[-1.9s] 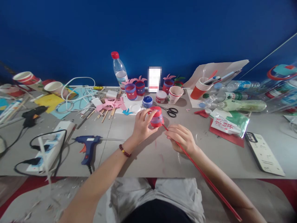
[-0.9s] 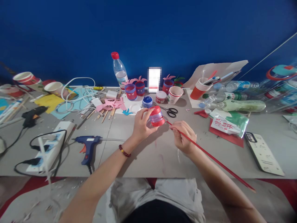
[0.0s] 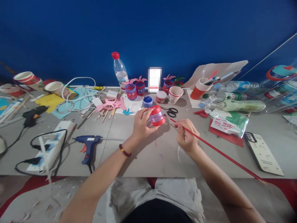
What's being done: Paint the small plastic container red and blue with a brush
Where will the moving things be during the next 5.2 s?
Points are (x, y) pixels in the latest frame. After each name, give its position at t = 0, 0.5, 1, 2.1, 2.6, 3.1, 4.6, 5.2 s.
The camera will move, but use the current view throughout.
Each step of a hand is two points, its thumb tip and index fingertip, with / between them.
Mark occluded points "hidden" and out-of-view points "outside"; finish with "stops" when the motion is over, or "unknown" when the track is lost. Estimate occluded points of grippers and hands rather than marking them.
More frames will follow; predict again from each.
long red paintbrush: (215, 149) (213, 159) (205, 154) (209, 152) (206, 153) (213, 152) (217, 144) (207, 158)
right hand: (179, 126)/(172, 127) (173, 134)/(167, 133) (170, 132)/(164, 133) (172, 130)/(166, 132) (174, 129)/(169, 130) (174, 131)/(167, 132) (181, 123)/(174, 125) (169, 136)/(163, 135)

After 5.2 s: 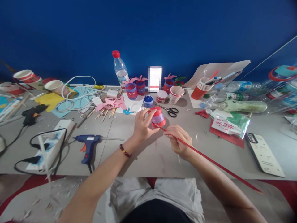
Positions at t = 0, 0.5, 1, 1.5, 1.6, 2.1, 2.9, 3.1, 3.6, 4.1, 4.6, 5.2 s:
long red paintbrush: (208, 159) (219, 149) (208, 159) (213, 149) (216, 147) (208, 157) (211, 144) (209, 154) (215, 142) (213, 148) (213, 142) (214, 150)
left hand: (158, 125)/(156, 110) (157, 123)/(153, 109) (159, 124)/(155, 109) (161, 125)/(154, 107) (161, 125)/(153, 107) (160, 124)/(156, 109) (161, 124)/(156, 109) (160, 125)/(156, 109) (162, 127)/(158, 111) (163, 128)/(158, 110) stops
right hand: (170, 136)/(163, 135) (181, 125)/(173, 127) (171, 134)/(165, 135) (173, 130)/(166, 131) (176, 127)/(170, 129) (170, 132)/(165, 134) (175, 126)/(170, 128) (170, 131)/(165, 133) (175, 127)/(168, 130) stops

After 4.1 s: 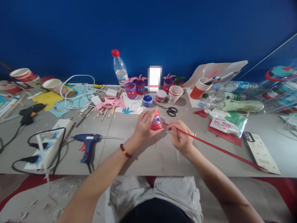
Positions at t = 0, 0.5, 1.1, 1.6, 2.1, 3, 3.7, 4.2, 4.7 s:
small red and blue plastic container: (156, 120) (157, 121) (156, 120) (157, 121) (155, 119) (159, 125) (164, 121) (157, 119) (153, 117)
long red paintbrush: (212, 146) (211, 140) (213, 148) (213, 141) (208, 139) (184, 134) (190, 131) (199, 131) (200, 130)
left hand: (162, 127)/(157, 109) (163, 127)/(158, 110) (164, 128)/(158, 110) (164, 128)/(159, 110) (163, 128)/(153, 107) (166, 139)/(157, 109) (163, 134)/(158, 110) (163, 131)/(155, 109) (161, 126)/(155, 110)
right hand: (173, 127)/(167, 129) (173, 126)/(166, 129) (173, 127)/(167, 130) (174, 126)/(167, 129) (181, 119)/(174, 118) (164, 135)/(164, 116) (169, 132)/(173, 111) (176, 123)/(180, 109) (179, 118)/(177, 111)

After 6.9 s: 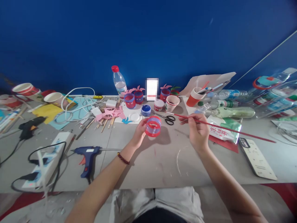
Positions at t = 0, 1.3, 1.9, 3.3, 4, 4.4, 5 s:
long red paintbrush: (219, 127) (160, 93) (161, 92) (158, 94) (160, 93) stops
left hand: (146, 124)/(150, 119) (158, 134)/(149, 117) stops
right hand: (189, 118)/(187, 118) (151, 101)/(151, 106) (151, 100)/(150, 104) stops

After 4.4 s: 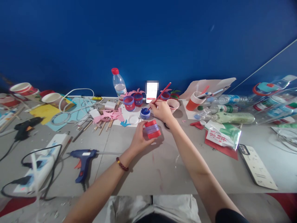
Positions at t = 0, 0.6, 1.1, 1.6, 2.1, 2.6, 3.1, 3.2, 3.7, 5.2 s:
small red and blue plastic container: (152, 129) (152, 130) (152, 130) (152, 129) (152, 130) (152, 130) (153, 130) (152, 129) (150, 129) (160, 134)
long red paintbrush: (159, 97) (161, 96) (161, 98) (160, 97) (160, 97) (160, 97) (172, 93) (176, 91) (206, 116) (181, 143)
left hand: (157, 138)/(149, 122) (157, 138)/(149, 122) (157, 138)/(149, 122) (157, 138)/(149, 122) (156, 138)/(149, 122) (157, 137)/(149, 122) (157, 138)/(148, 122) (157, 138)/(147, 121) (155, 136)/(144, 119) (159, 151)/(155, 125)
right hand: (151, 104)/(149, 108) (150, 103)/(148, 106) (151, 103)/(148, 106) (150, 103)/(149, 107) (150, 103)/(149, 106) (150, 103)/(148, 106) (156, 97)/(155, 100) (160, 94)/(158, 98) (185, 106)/(177, 107) (165, 145)/(171, 130)

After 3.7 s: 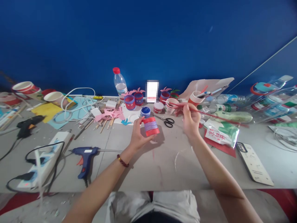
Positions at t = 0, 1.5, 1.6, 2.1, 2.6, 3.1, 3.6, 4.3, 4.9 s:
small red and blue plastic container: (151, 127) (161, 132) (160, 132) (157, 130) (156, 131) (156, 129) (157, 130) stops
long red paintbrush: (204, 113) (181, 140) (180, 140) (197, 138) (191, 126) (191, 125) (192, 126) (194, 125) (195, 124)
left hand: (155, 134)/(145, 117) (159, 147)/(155, 124) (159, 147)/(155, 123) (160, 143)/(152, 120) (159, 140)/(153, 122) (157, 138)/(153, 119) (158, 140)/(155, 122) stops
right hand: (185, 104)/(177, 105) (165, 143)/(171, 127) (165, 143)/(170, 127) (185, 124)/(180, 123) (182, 124)/(181, 124) (179, 124)/(178, 125) (177, 125)/(176, 127) (177, 125)/(177, 126) (179, 124)/(179, 125)

